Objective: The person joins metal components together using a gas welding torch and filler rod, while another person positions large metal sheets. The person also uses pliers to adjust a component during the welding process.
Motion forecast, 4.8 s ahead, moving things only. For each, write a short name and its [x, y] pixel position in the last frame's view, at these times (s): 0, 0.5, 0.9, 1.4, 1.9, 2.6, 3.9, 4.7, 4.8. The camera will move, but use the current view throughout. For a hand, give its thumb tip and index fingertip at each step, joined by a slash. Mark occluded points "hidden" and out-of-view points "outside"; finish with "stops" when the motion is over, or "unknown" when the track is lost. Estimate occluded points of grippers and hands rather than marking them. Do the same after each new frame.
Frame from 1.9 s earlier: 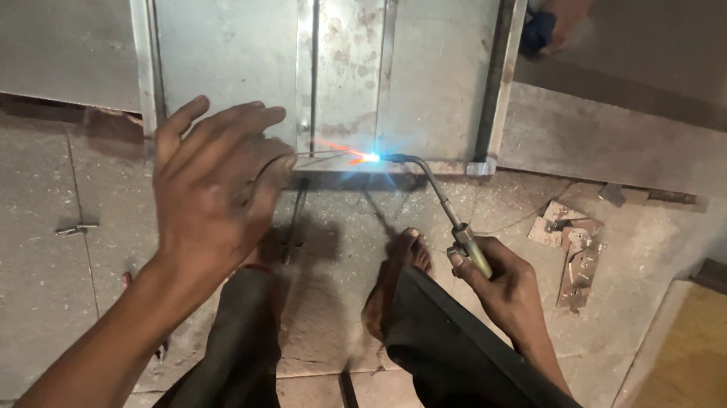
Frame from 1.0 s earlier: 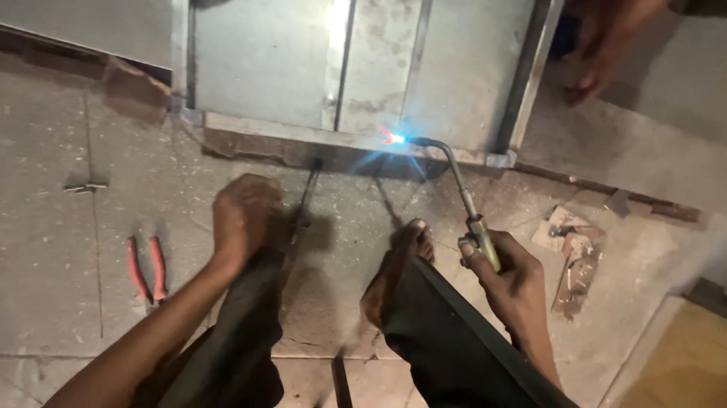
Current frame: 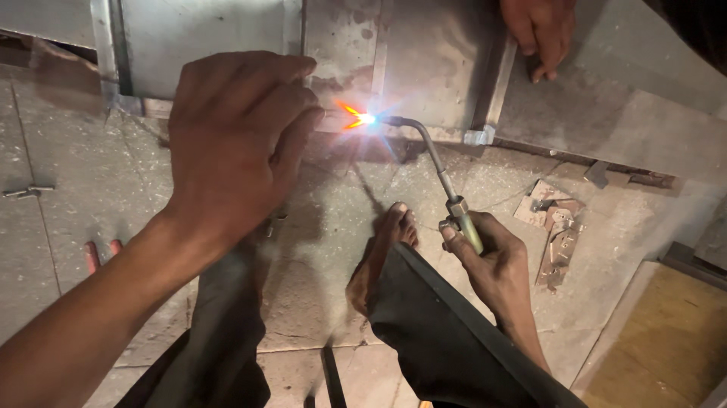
left hand: [312, 113]/[305, 110] [313, 117]/[305, 115] [315, 119]/[304, 119] [309, 118]/[302, 117] [310, 117]/[301, 118] [308, 117]/[306, 113] [317, 120]/[326, 104] stops

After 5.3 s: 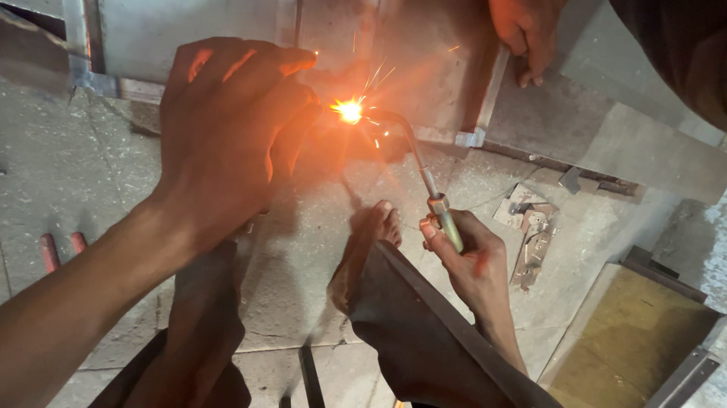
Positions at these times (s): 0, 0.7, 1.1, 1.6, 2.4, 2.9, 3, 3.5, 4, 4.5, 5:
gas welding torch: [429, 182] [429, 183] [428, 184] [430, 184] [428, 179] [411, 178] stops
thin metal filler rod: [318, 103] [320, 105] [320, 109] [316, 107] [281, 89] [286, 103] [284, 103] [282, 106] [282, 106] [285, 105] [289, 102]
left hand: [301, 122]/[307, 113] [303, 122]/[316, 110] [308, 130]/[327, 110] [303, 124]/[315, 116] [242, 107]/[248, 100] [277, 117]/[261, 114] [275, 113]/[259, 113] [268, 112]/[260, 107] [268, 110]/[270, 105] [270, 114]/[268, 110] [274, 117]/[276, 110]
right hand: [427, 230]/[434, 212] [426, 230]/[432, 213] [425, 230]/[431, 213] [428, 229]/[433, 217] [427, 225]/[432, 203] [413, 225]/[416, 203] [411, 224]/[417, 203] [408, 224]/[414, 205] [405, 223]/[411, 202] stops

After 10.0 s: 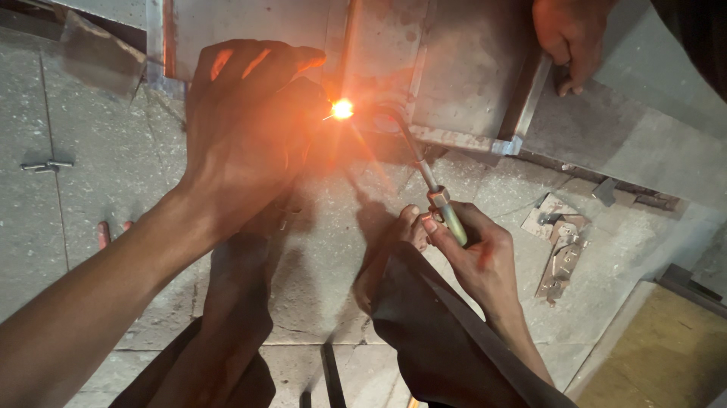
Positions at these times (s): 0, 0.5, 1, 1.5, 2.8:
gas welding torch: [428, 177] [428, 178] [427, 176] [443, 175] [435, 178]
thin metal filler rod: [323, 100] [322, 99] [323, 98] [276, 46] [324, 95]
left hand: [310, 121]/[320, 113] [310, 117]/[315, 107] [321, 118]/[317, 111] [245, 74]/[253, 67] [322, 111]/[315, 98]

